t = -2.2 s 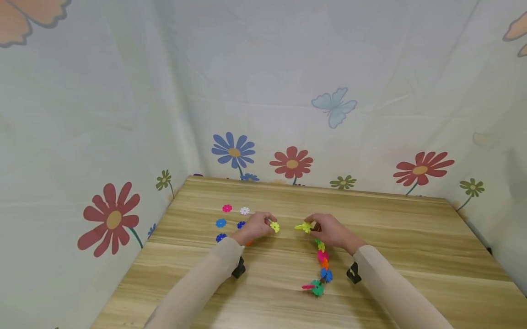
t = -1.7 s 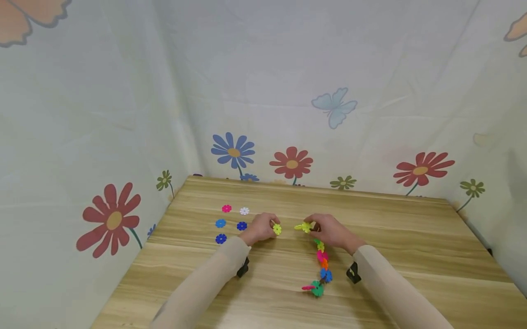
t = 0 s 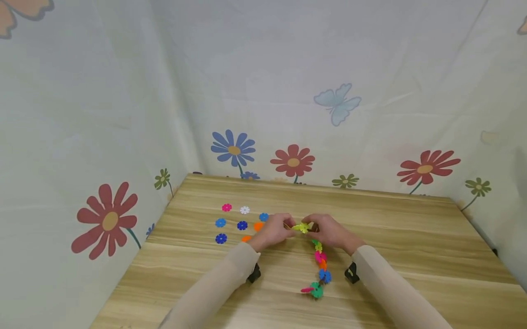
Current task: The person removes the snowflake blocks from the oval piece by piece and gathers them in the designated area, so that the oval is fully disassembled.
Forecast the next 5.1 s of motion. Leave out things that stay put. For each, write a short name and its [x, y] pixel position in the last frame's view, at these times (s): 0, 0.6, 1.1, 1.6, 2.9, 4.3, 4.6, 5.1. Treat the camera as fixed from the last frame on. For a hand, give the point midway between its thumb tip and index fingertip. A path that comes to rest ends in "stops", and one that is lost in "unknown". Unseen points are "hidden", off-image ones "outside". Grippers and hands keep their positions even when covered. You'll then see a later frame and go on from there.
yellow snowflake block: [296, 228] [295, 227] [295, 225] [294, 224] [277, 213] [270, 234] stops
left hand: [291, 229] [291, 228] [292, 227] [290, 226] [274, 212] [266, 234] [269, 227] [283, 228]

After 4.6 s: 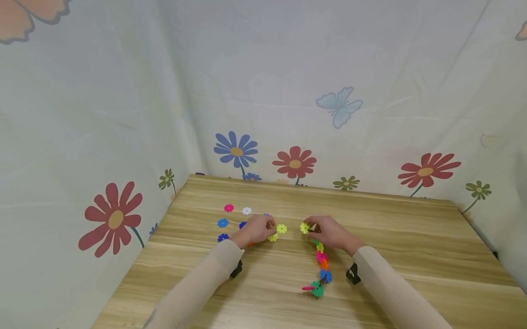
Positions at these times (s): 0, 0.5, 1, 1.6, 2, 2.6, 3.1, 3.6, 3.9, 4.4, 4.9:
multicolored snowflake block chain: [324, 263] [323, 263] [323, 263] [322, 263] [324, 255] [325, 250] stops
yellow snowflake block: [305, 228] [303, 228] [302, 228] [299, 229] [296, 226] [292, 228] [291, 228] [289, 227] [284, 221] [276, 229] [279, 246]
light green snowflake block: [317, 242] [316, 243] [315, 243] [312, 242] [310, 231] stops
left hand: [271, 228] [284, 228] [293, 229] [292, 229] [290, 226] [288, 226] [287, 226] [285, 224] [280, 217] [271, 227] [275, 243]

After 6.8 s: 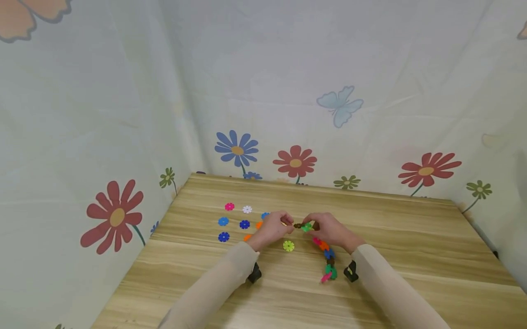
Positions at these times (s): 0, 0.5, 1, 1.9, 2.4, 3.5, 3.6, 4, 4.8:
brown snowflake block: [298, 225] [297, 225] [297, 225] [295, 224] [294, 224] [287, 216] [285, 215] [287, 216] [282, 210]
left hand: [288, 224] [292, 225] [292, 227] [291, 226] [291, 226] [285, 218] [284, 217] [284, 217] [277, 211]

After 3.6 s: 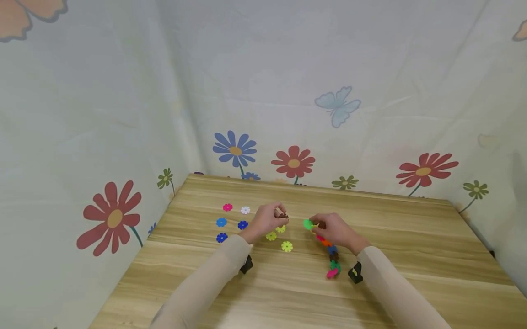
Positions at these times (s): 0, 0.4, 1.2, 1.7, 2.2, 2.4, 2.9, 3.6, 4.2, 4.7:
light green snowflake block: [308, 224] [310, 224] [310, 224] [309, 224] [307, 224] [307, 225] [302, 227] [297, 232] stops
left hand: [282, 217] [282, 218] [275, 211] [274, 212] [272, 210] [272, 211] [280, 222] [288, 229] stops
right hand: [304, 225] [305, 225] [306, 225] [305, 225] [303, 225] [304, 225] [298, 227] [296, 233] stops

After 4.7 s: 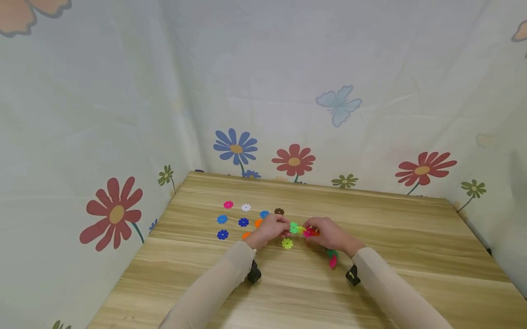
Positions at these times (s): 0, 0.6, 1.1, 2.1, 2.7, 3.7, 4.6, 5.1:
multicolored snowflake block chain: [329, 250] [329, 251] [330, 250] [333, 250] [335, 250] [337, 247] stops
yellow snowflake block: [301, 229] [298, 231] [297, 231] [302, 227] [307, 225] [311, 220] stops
left hand: [286, 224] [288, 227] [287, 226] [286, 220] [284, 219] [292, 226] [292, 219] [301, 218]
right hand: [297, 233] [296, 234] [295, 233] [300, 231] [305, 229] [308, 224] stops

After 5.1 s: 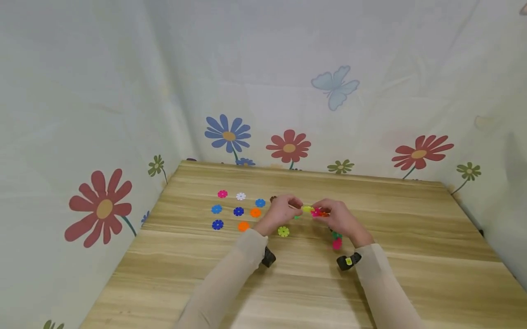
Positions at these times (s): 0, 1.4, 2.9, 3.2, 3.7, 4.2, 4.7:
multicolored snowflake block chain: [333, 233] [323, 215] [326, 214] [326, 214] [322, 214] [318, 216] [315, 217]
yellow snowflake block: [307, 209] [304, 212] [296, 226] stops
left hand: [297, 208] [299, 212] [291, 226] [291, 225] [291, 218] [295, 218] [296, 216]

